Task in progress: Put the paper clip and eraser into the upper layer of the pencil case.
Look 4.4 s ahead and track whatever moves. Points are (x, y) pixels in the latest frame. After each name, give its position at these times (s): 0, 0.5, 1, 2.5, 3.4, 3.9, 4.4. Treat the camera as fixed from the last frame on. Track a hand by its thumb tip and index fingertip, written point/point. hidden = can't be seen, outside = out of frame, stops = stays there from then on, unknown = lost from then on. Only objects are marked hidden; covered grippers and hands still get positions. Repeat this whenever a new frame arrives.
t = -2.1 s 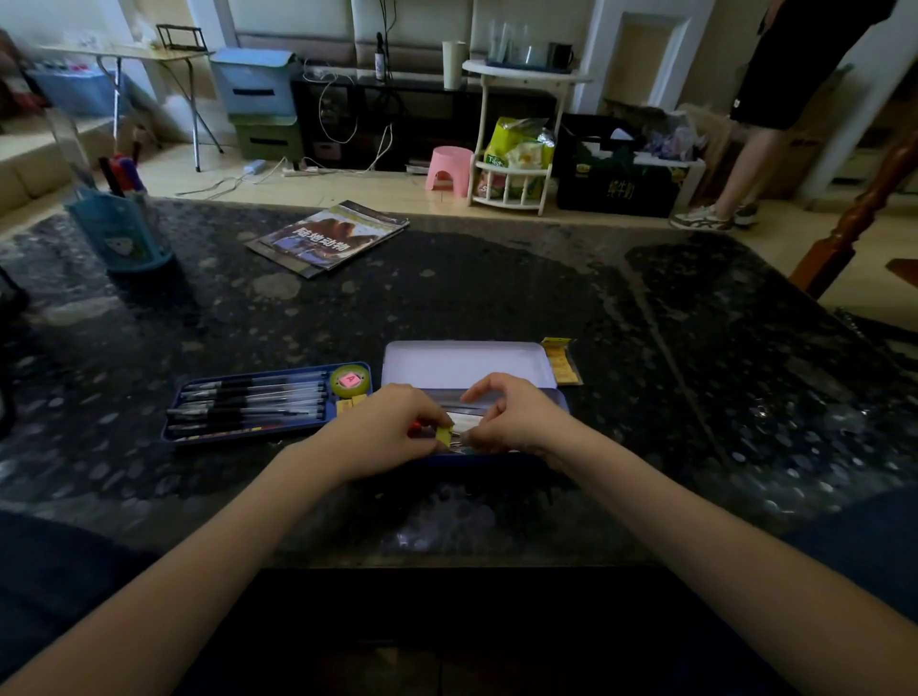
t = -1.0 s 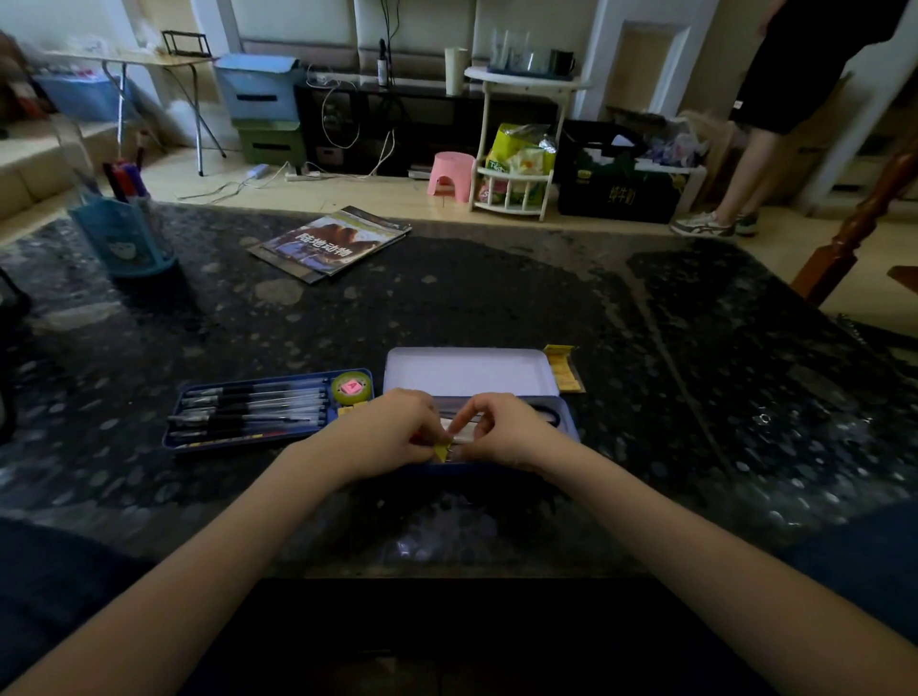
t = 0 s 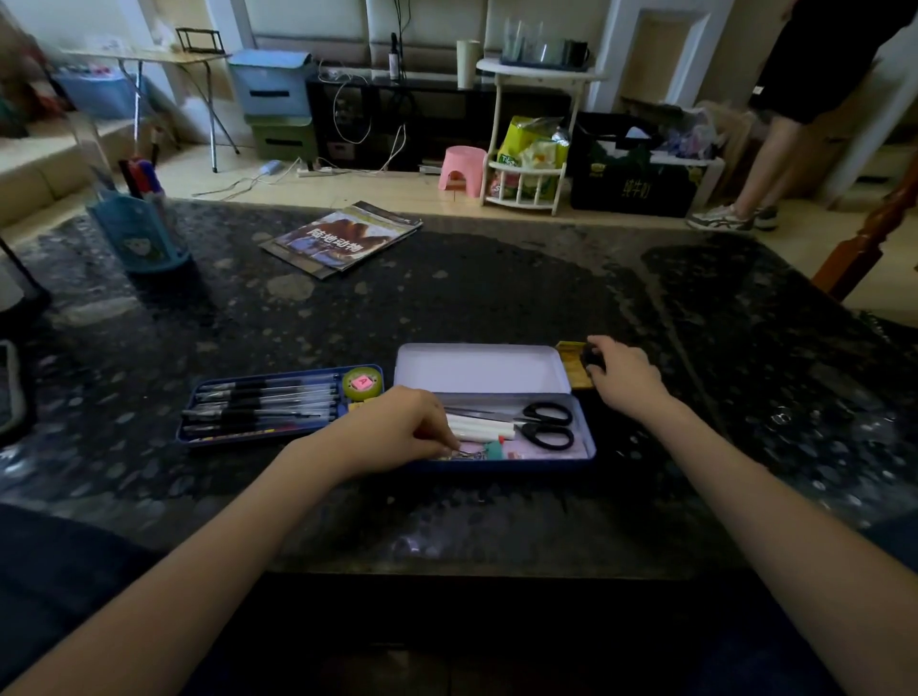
yellow pack of erasers: (575, 366) (574, 366) (604, 353) (538, 451) (541, 447) (541, 448) (547, 416)
left hand: (452, 449)/(466, 445) (452, 449)/(465, 446) (452, 442)/(467, 442) (462, 444)/(475, 440) (509, 455)/(529, 436) (496, 445)/(518, 424) (455, 424)/(472, 411)
right hand: (592, 363)/(592, 335) (575, 348)/(575, 343) (613, 323)/(615, 327) (547, 442)/(542, 437) (544, 441)/(541, 433) (543, 452)/(543, 435) (548, 402)/(551, 399)

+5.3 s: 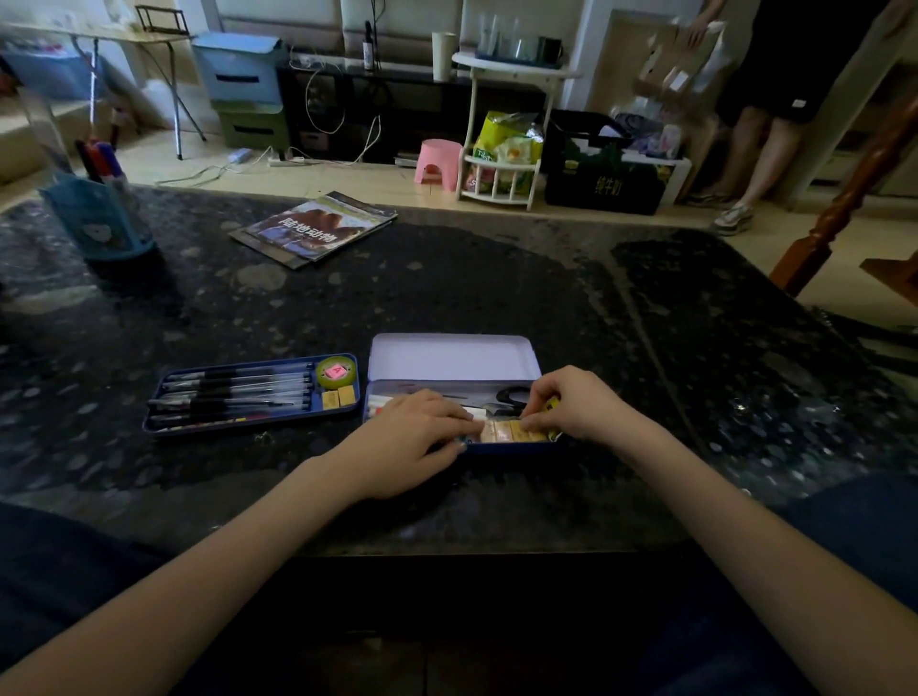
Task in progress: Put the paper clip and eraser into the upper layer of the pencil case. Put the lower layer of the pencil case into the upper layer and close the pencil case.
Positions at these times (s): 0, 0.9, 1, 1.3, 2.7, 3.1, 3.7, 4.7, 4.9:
blue pencil case tray: (254, 395) (254, 395) (254, 395) (254, 395) (261, 392) (249, 384) (400, 395) (455, 399) (464, 408)
left hand: (468, 439)/(489, 421) (476, 448)/(488, 421) (475, 449)/(487, 422) (475, 449)/(487, 422) (307, 429)/(300, 335) (294, 404)/(284, 341) (446, 427)/(440, 354) (499, 428)/(490, 354) (508, 439)/(498, 364)
right hand: (516, 426)/(522, 421) (532, 422)/(522, 394) (528, 424)/(515, 387) (512, 416)/(504, 411) (522, 411)/(514, 401) (524, 407)/(513, 400) (545, 383)/(531, 386) (541, 425)/(547, 403) (564, 398)/(561, 394)

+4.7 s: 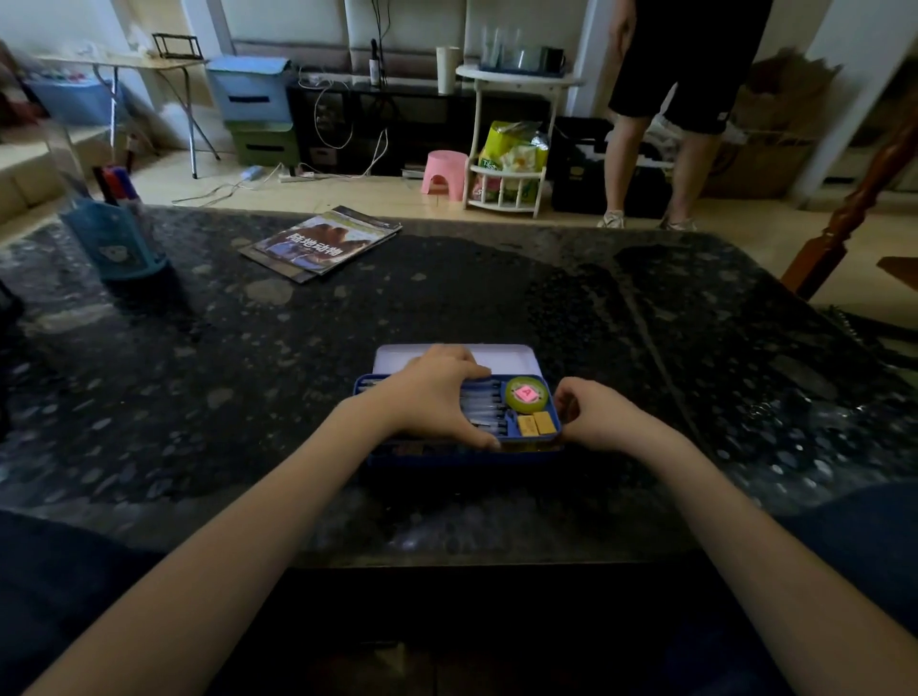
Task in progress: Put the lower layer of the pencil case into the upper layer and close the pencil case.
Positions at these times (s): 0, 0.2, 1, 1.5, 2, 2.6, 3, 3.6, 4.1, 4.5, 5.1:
left hand: (501, 438)/(492, 364) (510, 450)/(500, 373) (502, 456)/(497, 376) (469, 459)/(473, 373) (390, 463)/(392, 381) (387, 448)/(395, 381) (379, 455)/(396, 377) (392, 416)/(405, 384) (379, 403)/(387, 388) (381, 402)/(393, 392) (386, 394)/(393, 393)
right hand: (544, 435)/(550, 413) (567, 407)/(564, 403) (544, 413)/(545, 395) (545, 413)/(547, 392) (547, 427)/(547, 393) (492, 373)/(488, 374) (490, 392)/(490, 390) (492, 394)/(488, 386) (488, 395)/(489, 392) stops

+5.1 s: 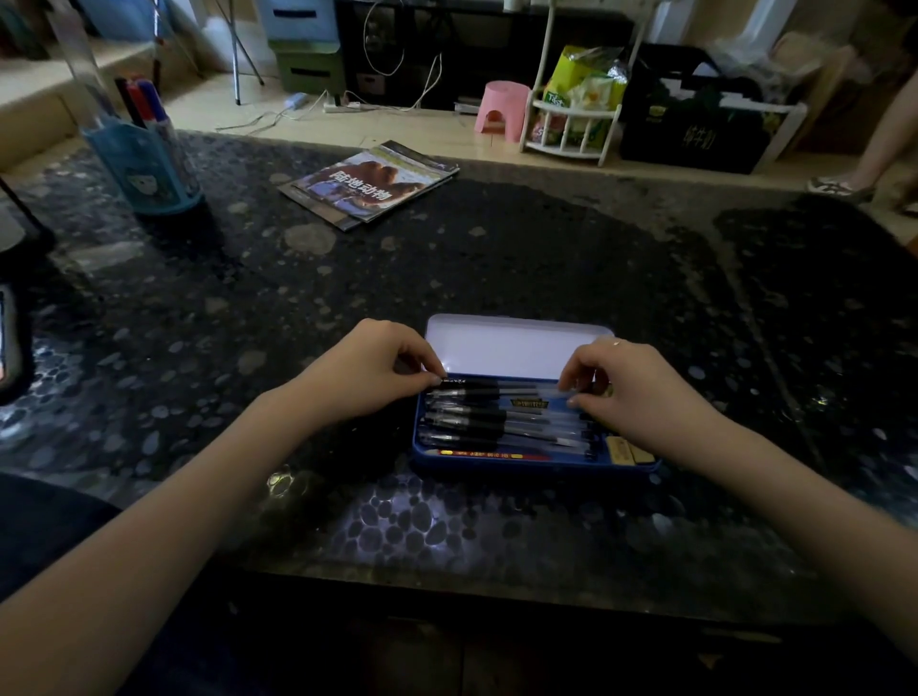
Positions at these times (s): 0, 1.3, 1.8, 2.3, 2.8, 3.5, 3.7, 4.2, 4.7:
left hand: (439, 379)/(448, 379) (437, 381)/(447, 378) (438, 394)/(450, 382) (438, 394)/(452, 379) (437, 392)/(451, 380) (434, 389)/(450, 379) (436, 391)/(450, 379) (435, 390)/(451, 378) (435, 400)/(449, 390)
right hand: (566, 398)/(559, 389) (564, 385)/(569, 388) (561, 393)/(568, 387) (566, 408)/(563, 404) (566, 412)/(566, 399) (569, 412)/(560, 393) (564, 409)/(548, 397) (561, 402)/(567, 400) (555, 408)/(564, 407)

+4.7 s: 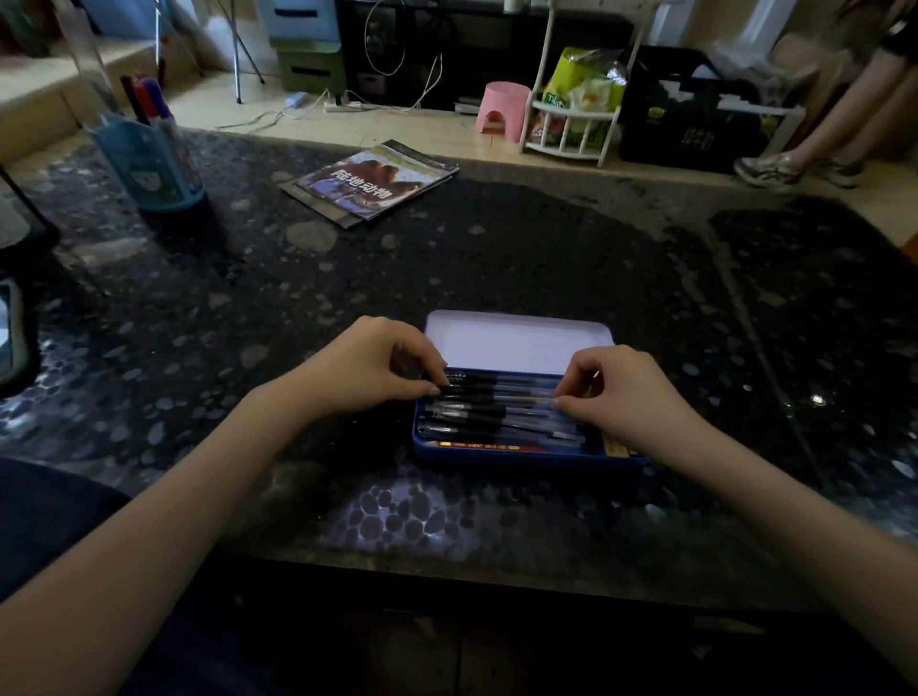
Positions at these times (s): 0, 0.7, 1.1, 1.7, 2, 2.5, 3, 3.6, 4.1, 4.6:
left hand: (434, 393)/(447, 382) (434, 395)/(448, 385) (432, 396)/(446, 386) (440, 401)/(449, 392) (438, 406)/(444, 398) (438, 402)/(441, 396) (439, 401)/(442, 395) (437, 400)/(442, 394) (438, 398)/(441, 394) (444, 409)/(447, 399)
right hand: (551, 401)/(560, 400) (551, 407)/(545, 409) (549, 416)/(551, 414) (537, 409)/(548, 409) (535, 408)/(543, 405) (547, 420)/(539, 417) (539, 438)/(542, 423) (533, 429)/(534, 426) (530, 425)/(537, 421) (530, 423)/(543, 426)

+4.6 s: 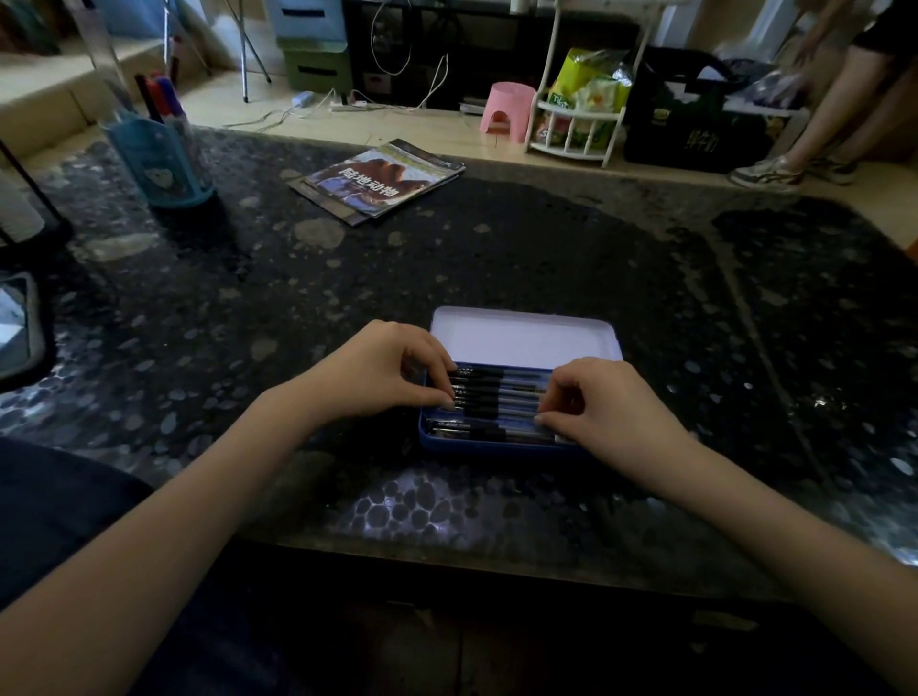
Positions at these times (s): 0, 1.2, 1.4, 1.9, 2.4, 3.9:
left hand: (449, 402)/(453, 392) (445, 396)/(451, 392) (450, 395)/(454, 391) (445, 410)/(444, 408) stops
right hand: (533, 417)/(546, 419) (516, 421)/(520, 420) (517, 423)/(520, 422) (507, 419)/(514, 415) (550, 423)/(558, 421) (550, 444)/(542, 425)

